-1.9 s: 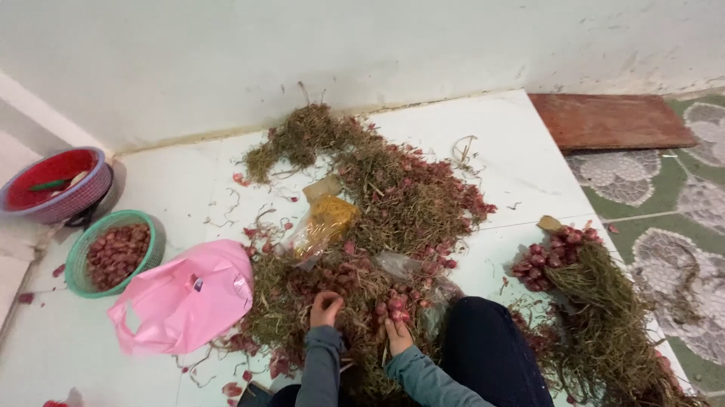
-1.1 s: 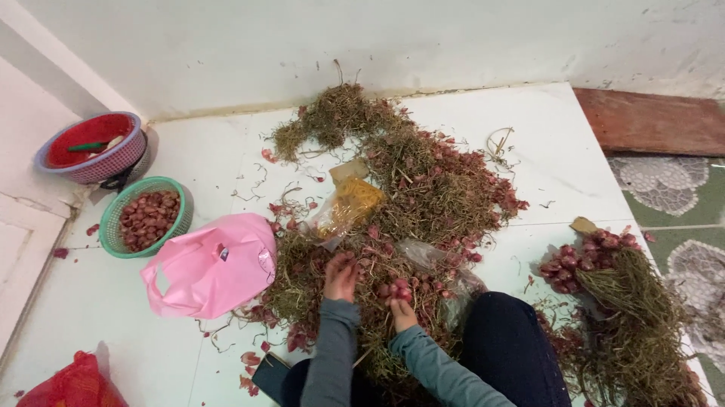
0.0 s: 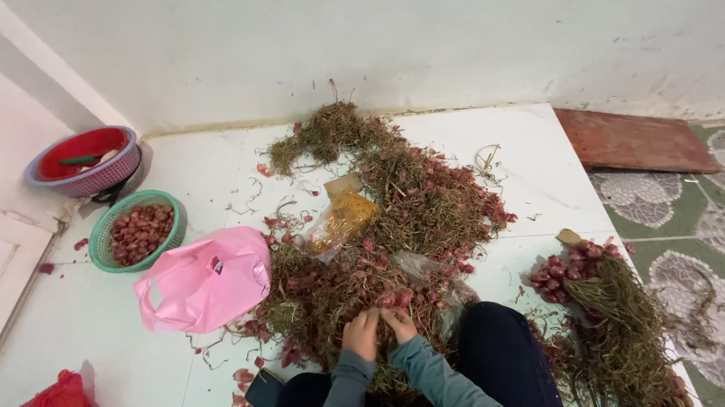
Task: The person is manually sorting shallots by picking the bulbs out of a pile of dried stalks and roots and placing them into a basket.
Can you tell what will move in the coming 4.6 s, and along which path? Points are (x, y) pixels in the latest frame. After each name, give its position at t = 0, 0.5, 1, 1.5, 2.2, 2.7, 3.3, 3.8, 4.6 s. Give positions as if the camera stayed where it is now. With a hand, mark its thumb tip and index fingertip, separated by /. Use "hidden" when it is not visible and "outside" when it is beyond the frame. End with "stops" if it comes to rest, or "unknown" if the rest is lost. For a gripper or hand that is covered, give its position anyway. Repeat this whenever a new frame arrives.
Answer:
small bunch of red shallots with stalks: (395, 301) (384, 302) (391, 299) (407, 299) (419, 290) (400, 300) (383, 316) (407, 310) (386, 310)
left hand: (376, 326)/(377, 306) (382, 306)/(374, 291) (336, 294)/(346, 288) (373, 313)/(372, 305) (331, 307)/(330, 292) (349, 315)/(356, 320) (362, 289)/(360, 288) (382, 272)/(383, 272) (379, 314)/(372, 284)
right hand: (383, 309)/(382, 308) (377, 312)/(379, 304) (387, 303)/(382, 307) (401, 301)/(398, 302) (413, 290)/(407, 290) (391, 300)/(377, 302) (377, 318)/(374, 325) (395, 309)/(390, 314) (377, 317)/(373, 314)

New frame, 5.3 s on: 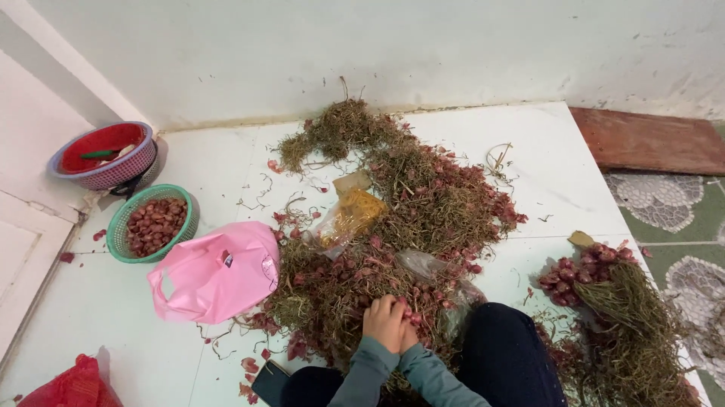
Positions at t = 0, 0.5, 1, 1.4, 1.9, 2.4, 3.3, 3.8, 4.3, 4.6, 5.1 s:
small bunch of red shallots with stalks: (404, 313) (410, 313) (435, 307) (485, 306) (543, 338) (495, 323) (420, 315) (422, 311) (413, 320) (444, 318) (584, 333)
tangled clump of dried shallot stalks: (383, 356) (383, 356) (401, 358) (414, 362) (396, 355) (395, 361) (395, 361) (395, 361) (395, 361) (387, 357) (402, 369)
left hand: (404, 321)/(400, 307) (330, 294)/(338, 297) (398, 343)/(398, 334) (381, 356)/(387, 341) (341, 323)/(339, 317) (334, 320)/(336, 299) (393, 313)/(385, 312) (404, 319)/(400, 315) (382, 286)/(379, 284) (414, 353)/(417, 320) (393, 385)/(400, 356)
right hand: (398, 313)/(390, 313) (405, 311)/(405, 314) (433, 307)/(420, 322) (491, 308)/(484, 327) (554, 339)/(551, 369) (497, 324)/(495, 343) (407, 323)/(399, 327) (400, 328)/(400, 331) (406, 327)/(400, 339) (437, 320)/(427, 328) (574, 342)/(585, 326)

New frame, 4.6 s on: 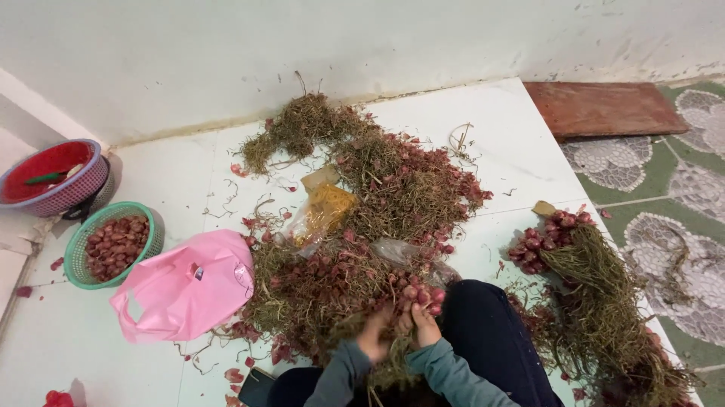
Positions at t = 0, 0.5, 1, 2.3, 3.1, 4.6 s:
small bunch of red shallots with stalks: (421, 300) (546, 297) (616, 301) (578, 296) (449, 320) (400, 314)
tangled clump of dried shallot stalks: (368, 345) (386, 354) (389, 340) (383, 295) (340, 314) (338, 314)
left hand: (396, 337)/(395, 305) (379, 371)/(385, 342) (393, 327)/(377, 321) (341, 289)/(341, 278) (366, 316)/(370, 308) (349, 325)/(344, 308)
right hand: (415, 302)/(406, 311) (538, 306)/(547, 290) (628, 308)/(624, 323) (585, 299)/(574, 307) (444, 322)/(453, 338) (404, 310)/(392, 320)

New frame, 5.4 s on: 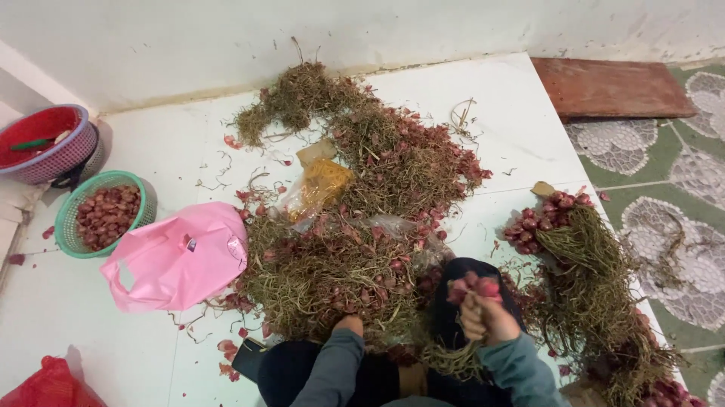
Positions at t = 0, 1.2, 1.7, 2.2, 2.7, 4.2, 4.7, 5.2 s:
small bunch of red shallots with stalks: (473, 293) (436, 299) (439, 298) (439, 297) (415, 295) (443, 283) (466, 305) (431, 296)
left hand: (356, 317)/(360, 310) (388, 323)/(399, 296) (383, 264)/(387, 258) (387, 261)/(388, 255) (338, 269)/(348, 279) (311, 293)/(317, 269) (392, 265)/(392, 264) (391, 268)/(392, 273)
right hand: (473, 294)/(464, 297) (429, 300)/(421, 294) (431, 297)/(426, 308) (432, 298)/(426, 305) (404, 298)/(399, 304) (447, 283)/(445, 301) (468, 303)/(469, 318) (416, 295)/(422, 304)

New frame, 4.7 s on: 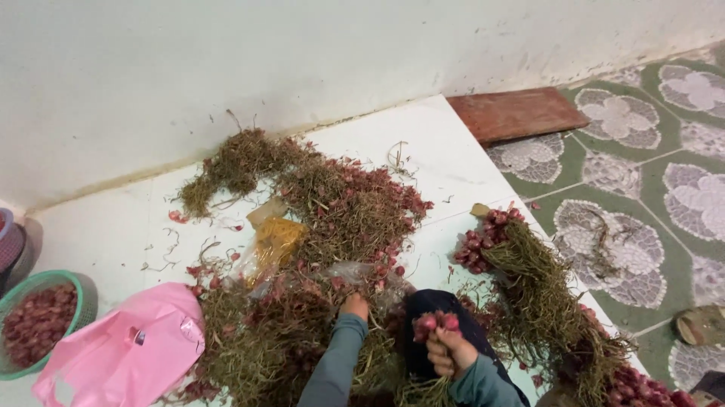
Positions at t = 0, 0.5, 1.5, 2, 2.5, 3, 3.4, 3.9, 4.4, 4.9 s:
small bunch of red shallots with stalks: (436, 327) (403, 325) (421, 332) (404, 323) (398, 327) (389, 342) (394, 338) (417, 332) (437, 330) (423, 341)
left hand: (362, 303)/(362, 302) (359, 305)/(361, 311) (359, 293)/(358, 296) (309, 298)/(304, 304) (334, 314)/(339, 306) (357, 325)/(345, 303) (383, 340)/(383, 330) (356, 317)/(358, 311) (359, 308)/(358, 305) (366, 287)/(362, 278)
right hand: (437, 325)/(442, 339) (389, 327)/(396, 336) (420, 332)/(429, 348) (396, 324)/(410, 342) (384, 335)/(399, 347) (377, 350)/(389, 362) (392, 341)/(382, 336) (411, 333)/(414, 349) (429, 330)/(435, 348) (416, 343)/(420, 359)

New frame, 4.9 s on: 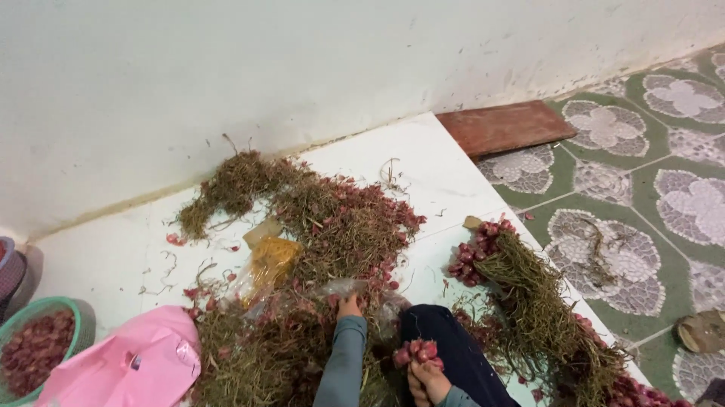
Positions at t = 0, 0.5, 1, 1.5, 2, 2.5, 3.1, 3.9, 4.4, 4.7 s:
small bunch of red shallots with stalks: (418, 355) (413, 351) (380, 344) (397, 366) (447, 359) (399, 344) (381, 354) (382, 362) (375, 381) (386, 356)
left hand: (360, 302)/(356, 293) (312, 313)/(309, 304) (350, 332)/(347, 317) (310, 297)/(305, 304) (372, 299)/(369, 296) (350, 326)/(346, 320) (346, 392)/(347, 385) (370, 373)/(364, 354) (313, 350)/(304, 341) (377, 372)/(357, 354)
right hand: (410, 358)/(416, 374) (404, 359)/(410, 374) (363, 362)/(368, 345) (394, 373)/(399, 382) (446, 359)/(441, 376) (396, 347)/(385, 356) (374, 363)/(382, 376) (376, 371)/(374, 354) (375, 389)/(367, 388) (383, 358)/(378, 362)

